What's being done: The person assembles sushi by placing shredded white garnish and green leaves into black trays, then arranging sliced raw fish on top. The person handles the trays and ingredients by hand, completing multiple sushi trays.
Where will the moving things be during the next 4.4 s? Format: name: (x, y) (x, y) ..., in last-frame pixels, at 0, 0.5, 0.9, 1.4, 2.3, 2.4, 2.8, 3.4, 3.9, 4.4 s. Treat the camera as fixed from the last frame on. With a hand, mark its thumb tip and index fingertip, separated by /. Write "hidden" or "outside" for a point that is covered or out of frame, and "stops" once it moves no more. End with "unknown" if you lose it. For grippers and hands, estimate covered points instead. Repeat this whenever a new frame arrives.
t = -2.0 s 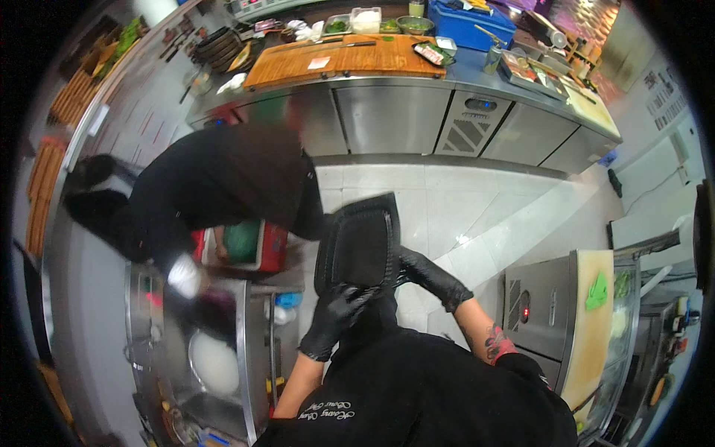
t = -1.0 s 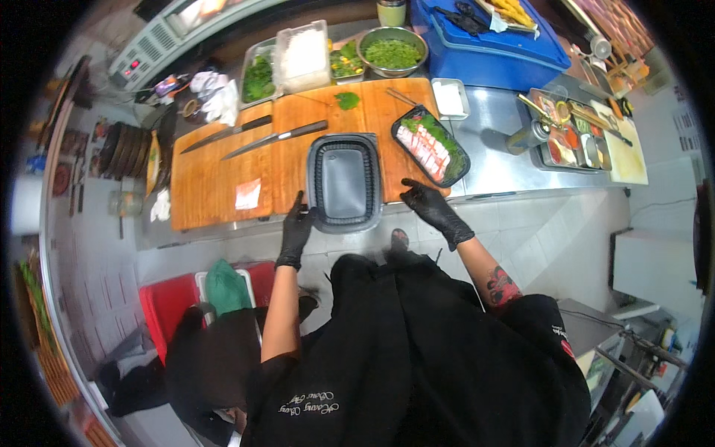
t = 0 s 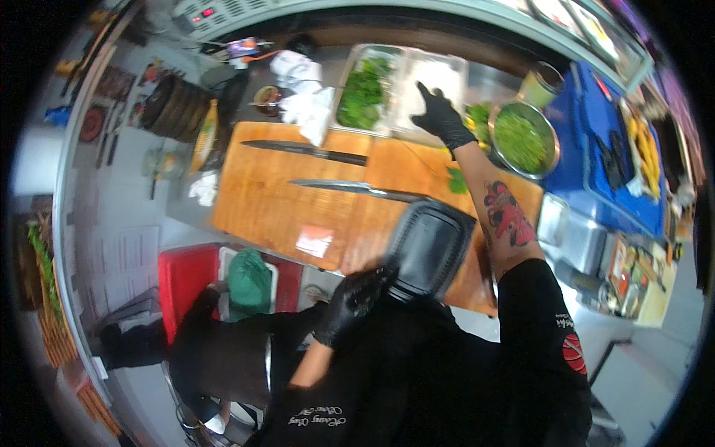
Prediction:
handful of shredded white radish: hidden (451, 86) (506, 127) (417, 255) (427, 266) (429, 266) (425, 265) (430, 237) (428, 241) (434, 246)
left hand: (378, 292)/(383, 276) (273, 237)/(279, 226) (290, 195)/(299, 183) (395, 266)/(407, 252) (412, 273)/(418, 260) (418, 279)/(419, 266) (417, 266)/(421, 244) (415, 243)/(416, 222) (415, 274)/(421, 265) (415, 266)/(429, 255)
right hand: (417, 111)/(416, 89) (449, 93)/(458, 74) (516, 138)/(528, 119) (419, 280)/(429, 260) (436, 285)/(443, 267) (436, 284)/(444, 269) (432, 270)/(439, 254) (443, 241)/(446, 223) (442, 240)/(439, 229) (435, 280)/(440, 262)

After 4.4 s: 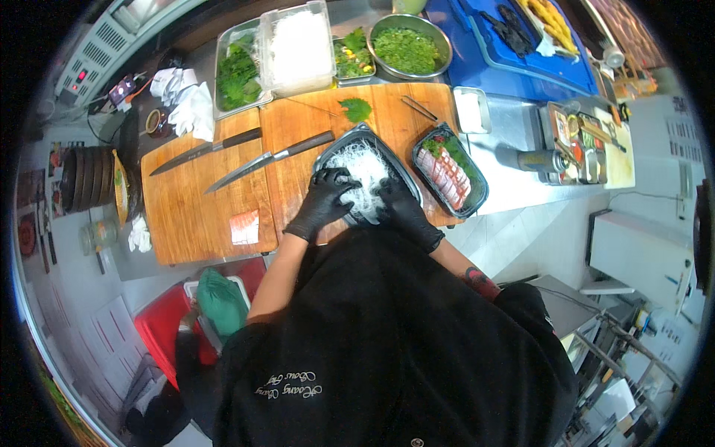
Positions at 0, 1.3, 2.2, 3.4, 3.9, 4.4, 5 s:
large black plastic tray: (364, 177) (364, 177) (355, 171) stops
handful of shredded white radish: (362, 175) (361, 174) (350, 163) stops
bunch of green shiso leaves: hidden hidden hidden (239, 52) (191, 100) (216, 232) (182, 228)
long knife with black handle: (208, 148) (208, 148) (208, 148) (208, 148) (208, 148) (208, 148) (199, 178)
left hand: (351, 204)/(359, 186) (359, 205)/(363, 198) (314, 177)/(312, 161) (237, 59)/(240, 55) (184, 118)/(185, 99) (213, 237)/(212, 223) (184, 230)/(177, 223)
right hand: (379, 209)/(376, 189) (387, 201)/(385, 189) (365, 159)/(361, 147) (329, 188)/(326, 171) (203, 116)/(213, 94) (228, 213)/(222, 201) (240, 189)/(229, 169)

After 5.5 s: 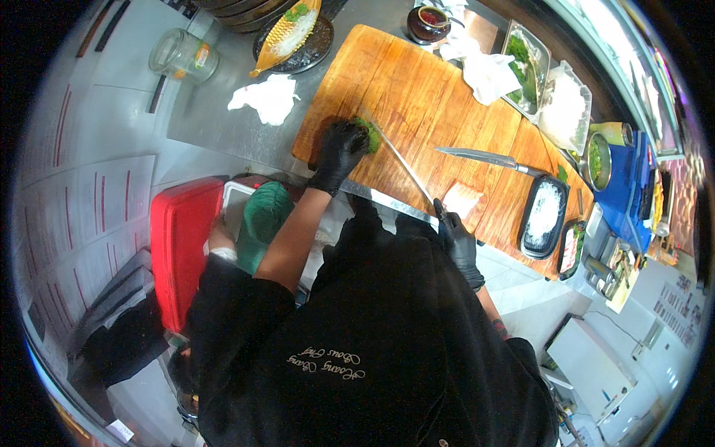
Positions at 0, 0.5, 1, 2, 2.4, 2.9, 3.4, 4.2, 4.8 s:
bunch of green shiso leaves: (365, 135) (364, 134) (359, 134) (343, 151) (507, 199) (490, 196) stops
pair of green shiso leaves: hidden hidden hidden hidden hidden hidden (527, 218) (546, 220) (540, 227)
long knife with black handle: (411, 174) (400, 173) (397, 168) (436, 89) (442, 92) stops
left hand: (363, 145)/(360, 136) (366, 143)/(362, 133) (354, 140)/(349, 129) (345, 160)/(345, 138) (490, 196)/(503, 198) (483, 203)/(480, 195) (504, 218)/(506, 204) (531, 228)/(532, 216) (524, 233)/(525, 224)
right hand: (442, 229)/(438, 201) (434, 234)/(427, 209) (431, 226)/(426, 202) (473, 111)/(473, 104) (528, 217)/(531, 208) (494, 209)/(500, 200) (520, 226)/(525, 217) (541, 228)/(546, 220) (533, 235)/(538, 226)

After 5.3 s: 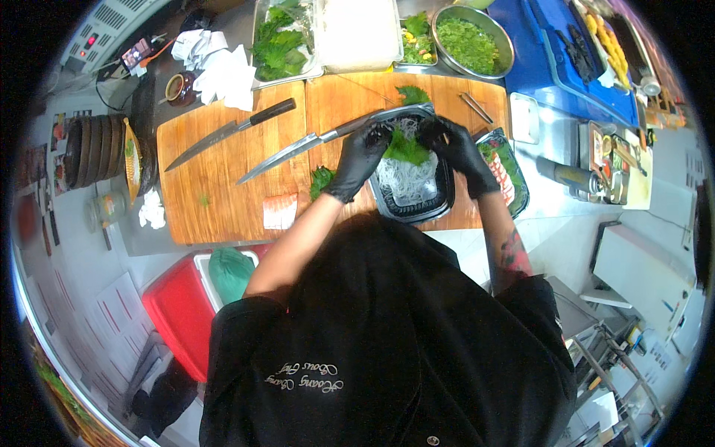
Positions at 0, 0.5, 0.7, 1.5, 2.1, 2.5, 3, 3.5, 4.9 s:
pair of green shiso leaves: (406, 148) (399, 134) (396, 131) (401, 127) stops
row of raw salmon slices: hidden hidden hidden (505, 191) (505, 191) (505, 191) (505, 191) (505, 191) (493, 175)
left hand: (388, 142)/(389, 129) (378, 133)/(375, 116) (385, 145)/(388, 131) (316, 136)/(319, 119) (431, 198)/(442, 175) (466, 165)/(482, 158) (458, 167)/(476, 157) (453, 170)/(477, 161) (488, 184)/(500, 176)
right hand: (425, 142)/(420, 130) (417, 125)/(414, 113) (405, 144)/(403, 133) (490, 212)/(492, 203) (515, 208)/(517, 199) (495, 216)/(501, 205) (483, 203)/(494, 197) (474, 198)/(492, 191) (475, 174)/(486, 163)

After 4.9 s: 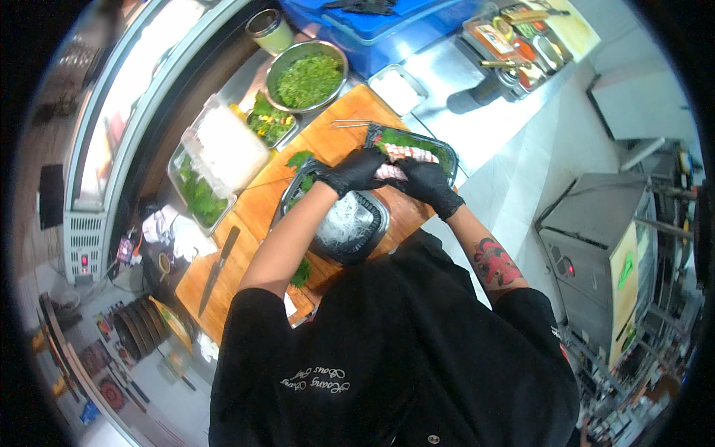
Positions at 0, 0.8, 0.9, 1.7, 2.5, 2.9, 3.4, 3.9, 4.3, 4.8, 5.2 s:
row of raw salmon slices: (390, 172) hidden hidden (413, 174) (411, 172) (411, 174) (411, 165) (417, 173) stops
left hand: (404, 177)/(413, 158) (397, 176)/(406, 160) (393, 170)/(397, 158) (389, 175)/(394, 161) (407, 181)/(408, 162) (401, 181)/(399, 162) (402, 176)/(409, 167) (419, 182)/(417, 164) stops
right hand: (390, 177)/(395, 158) (395, 170)/(396, 154) (389, 172)/(380, 149) (434, 183)/(433, 166) (419, 184)/(424, 171) (416, 184)/(414, 169) (410, 184)/(408, 168) (422, 183)/(419, 168) (426, 181)/(422, 166) (426, 180)/(421, 164) (439, 171)/(437, 160)

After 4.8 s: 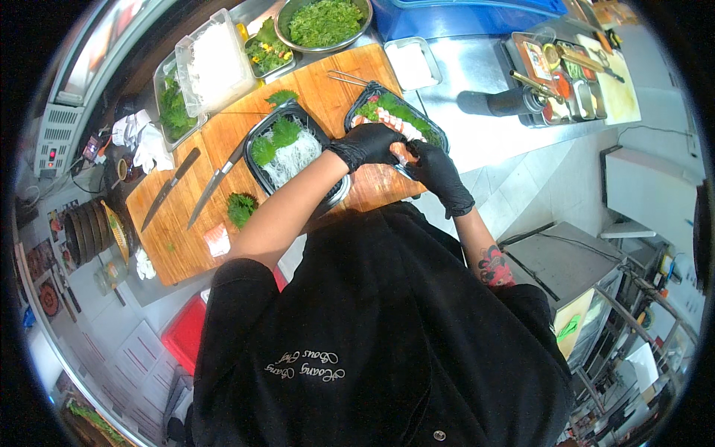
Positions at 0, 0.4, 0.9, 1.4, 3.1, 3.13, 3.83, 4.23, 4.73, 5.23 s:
row of raw salmon slices: (401, 151) (402, 153) (401, 153) (400, 157) (294, 135) (294, 135) (295, 134) (297, 133) stops
left hand: (401, 162)/(407, 142) (398, 160)/(405, 141) (399, 162)/(410, 145) (397, 162)/(402, 148) (298, 144)/(298, 136) (300, 145)/(299, 134) (300, 142)/(299, 130) (288, 139)/(283, 125) (352, 147)/(358, 125) (362, 135)/(354, 127)
right hand: (406, 162)/(407, 145) (424, 158)/(425, 146) (406, 159)/(414, 154) (403, 166)/(405, 147) (305, 138)/(294, 124) (305, 137)/(293, 123) (310, 137)/(303, 118) (326, 129)/(320, 112) (410, 157)/(408, 140) (380, 143)/(388, 130)

